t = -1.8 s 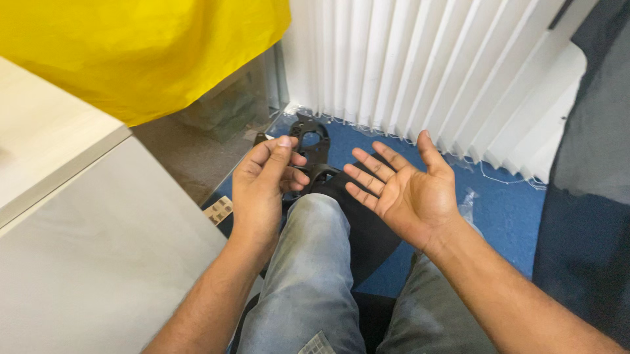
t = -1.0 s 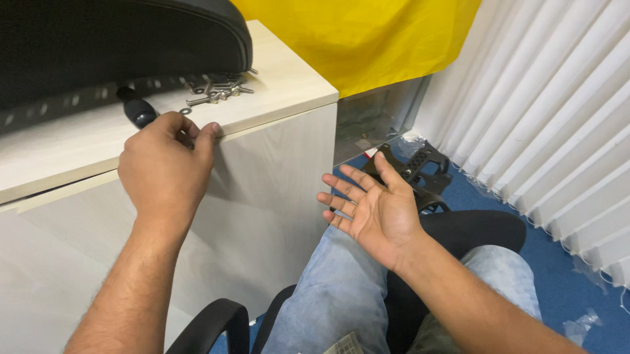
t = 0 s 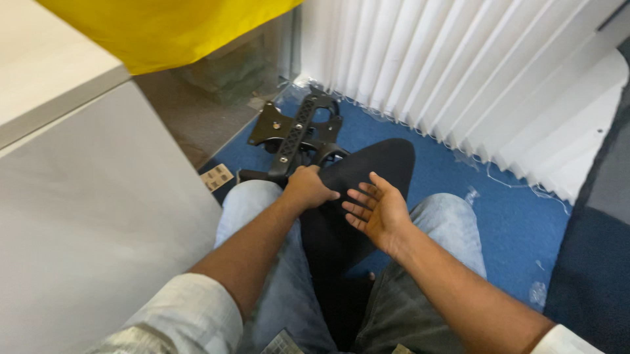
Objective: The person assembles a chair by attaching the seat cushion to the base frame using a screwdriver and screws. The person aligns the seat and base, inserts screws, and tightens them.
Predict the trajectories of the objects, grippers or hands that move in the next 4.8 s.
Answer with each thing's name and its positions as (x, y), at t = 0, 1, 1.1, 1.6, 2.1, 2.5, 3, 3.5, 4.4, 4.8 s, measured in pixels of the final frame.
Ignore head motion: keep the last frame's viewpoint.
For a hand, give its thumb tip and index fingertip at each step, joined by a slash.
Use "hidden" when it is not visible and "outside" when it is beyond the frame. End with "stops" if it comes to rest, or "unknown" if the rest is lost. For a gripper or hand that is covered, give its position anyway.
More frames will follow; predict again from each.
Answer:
black seat cushion: (352, 202) (397, 204) (401, 209) (403, 218) (414, 213) (423, 224) (441, 223) (424, 226) (409, 234) (408, 235)
black loop armrest: hidden (369, 188) (369, 188) (392, 183) (393, 180) (394, 186) (389, 182) (401, 167) (365, 143) (351, 143)
left hand: (337, 196)/(315, 172) (359, 235)/(355, 209) (365, 244)/(357, 213) (355, 214)/(350, 211) (364, 220)/(366, 214) (363, 225)/(364, 221) (365, 218)/(362, 213) (404, 189)/(387, 182) (356, 173)/(352, 167) (341, 170)/(336, 167)
right hand: (373, 174)/(358, 184) (389, 196)/(376, 219) (391, 196)/(380, 216) (396, 199)/(417, 222) (423, 195)/(437, 209) (440, 206)/(452, 219) (457, 213)/(466, 220) (440, 212)/(453, 221) (414, 213)/(439, 228) (409, 213)/(440, 231)

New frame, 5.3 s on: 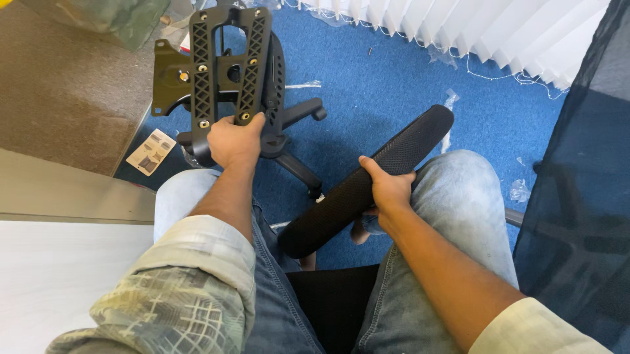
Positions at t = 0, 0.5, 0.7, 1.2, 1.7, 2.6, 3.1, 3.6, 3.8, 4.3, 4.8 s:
black seat cushion: (364, 183) (367, 181) (367, 181) (367, 179) (366, 177) (397, 177) (479, 141) (515, 146) (498, 177) (454, 196) (439, 178)
left hand: (261, 116)/(245, 121) (247, 119)/(216, 125) (250, 118)/(215, 121) (262, 118)/(231, 106) (310, 141)/(292, 129) (334, 184)/(319, 192) (354, 131)/(366, 175) (371, 127)/(393, 129) (334, 179)/(355, 169) (284, 232)/(310, 217) (258, 248)/(287, 225)
right hand: (362, 159)/(401, 167) (362, 160)/(402, 168) (362, 160)/(401, 167) (363, 157)/(409, 171) (367, 151)/(406, 169) (420, 153)/(423, 155) (546, 141)/(539, 137) (612, 225)/(561, 191) (566, 288)/(514, 251) outside outside/(602, 212)

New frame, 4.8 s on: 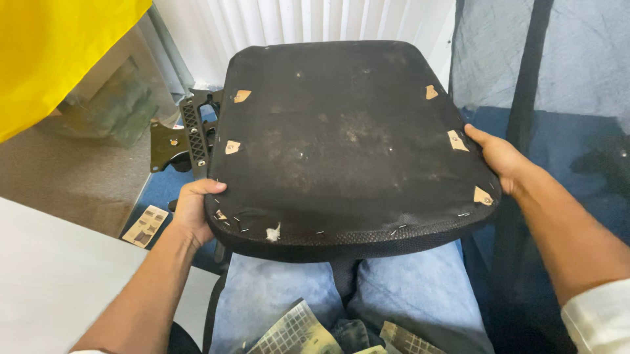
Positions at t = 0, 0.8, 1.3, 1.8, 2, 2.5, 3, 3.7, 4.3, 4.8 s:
black seat cushion: (345, 148) (344, 168) (349, 157) (345, 170) (345, 172) (332, 162) stops
left hand: (220, 184)/(242, 181) (204, 204)/(226, 206) (232, 127)/(241, 142) (219, 140)/(232, 158) (222, 136)/(231, 159) (214, 157)/(188, 157) (189, 157)/(192, 166) (222, 150)/(210, 147) (229, 161)/(216, 174) (232, 158)/(223, 165)
right hand: (468, 128)/(450, 148) (476, 140)/(466, 168) (427, 119)/(434, 137) (434, 123)/(456, 122) (383, 98)/(402, 66) (281, 147)/(287, 132) (290, 148)/(292, 142) (291, 126)/(295, 126) (298, 125)/(300, 128) (296, 128)/(298, 129)

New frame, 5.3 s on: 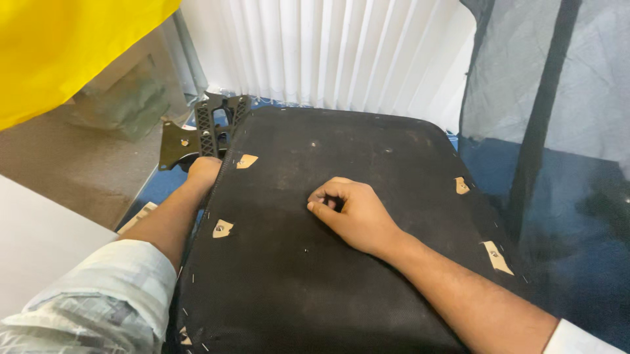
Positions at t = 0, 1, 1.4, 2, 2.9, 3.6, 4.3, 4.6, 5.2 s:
black seat cushion: (346, 231) (324, 238) (310, 237) (299, 241) (331, 220) (329, 225) stops
black loop armrest: (236, 113) (219, 134) (219, 134) (219, 134) (219, 134) (219, 134) (197, 126) (211, 123) (178, 179)
left hand: (231, 165)/(224, 167) (194, 200)/(199, 200) (168, 222)/(175, 219) (143, 255)/(151, 249) (179, 206)/(173, 204) (203, 191)/(200, 189) (200, 165)/(195, 166) (206, 162)/(200, 164) (181, 185)/(164, 182)
right hand: (311, 206)/(309, 206) (381, 150)/(409, 157) (353, 147)/(380, 150) (336, 140)/(366, 141) (397, 142)/(419, 126) (367, 145)/(377, 119) (358, 155)/(362, 138) stops

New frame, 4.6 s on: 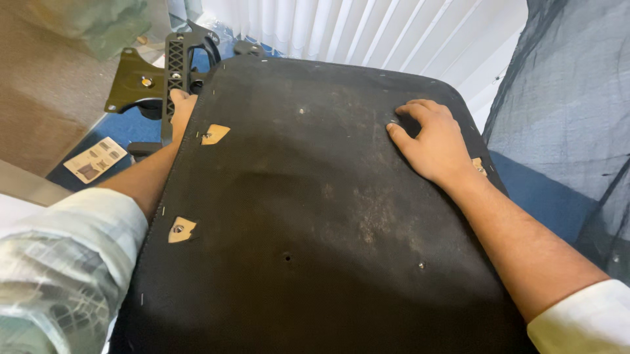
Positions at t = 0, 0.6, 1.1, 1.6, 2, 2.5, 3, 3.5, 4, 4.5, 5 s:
black loop armrest: (241, 51) (205, 108) (277, 261) (266, 172) (249, 91) (236, 55) (216, 62) (261, 6) outside (536, 50) (620, 65)
left hand: (209, 109)/(202, 110) (180, 128)/(160, 121) (178, 156)/(154, 124) (192, 130)/(186, 115) (202, 101)/(194, 87) (207, 82)/(194, 72) (226, 88)/(216, 83) (235, 30)/(218, 9) outside (447, 144)/(452, 99) outside/(524, 305)
right hand: (393, 129)/(400, 111) (397, 130)/(404, 115) (405, 135)/(412, 117) (406, 137)/(411, 121) (394, 136)/(395, 120) (385, 133)/(388, 119) (380, 131)/(383, 117) (387, 138)/(391, 125) (433, 65)/(417, 65) (463, 61)/(428, 75) outside

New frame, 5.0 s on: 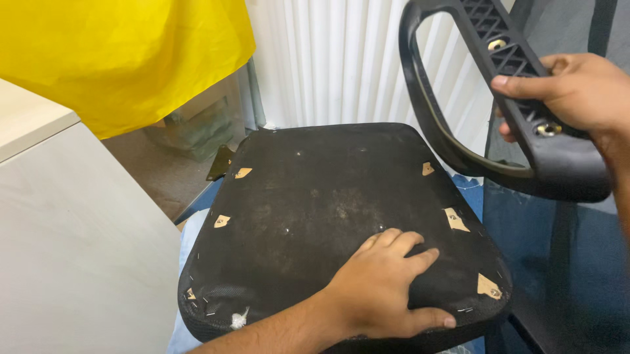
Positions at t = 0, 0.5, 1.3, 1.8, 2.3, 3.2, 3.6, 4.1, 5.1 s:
black seat cushion: (337, 218) (327, 222) (315, 230) (314, 227) (300, 291) stops
black loop armrest: (487, 93) (501, 166) (462, 177) (452, 171) (349, 164) (208, 192) (221, 181) (226, 186) (148, 193)
left hand: (452, 330)/(435, 241) (488, 335)/(508, 282) (439, 297)/(443, 238) (463, 293)/(429, 244) (273, 177)/(207, 113) (163, 238)/(151, 230) (155, 211)/(144, 192) (169, 156)/(121, 167) (157, 152)/(156, 151)
right hand: (500, 85)/(509, 93) (518, 148)/(513, 161) (452, 149)/(447, 162) (453, 159)/(443, 166) (378, 199)/(378, 171) (273, 184)/(267, 123) (307, 187)/(310, 140) (274, 218)/(296, 197) outside/(287, 271)

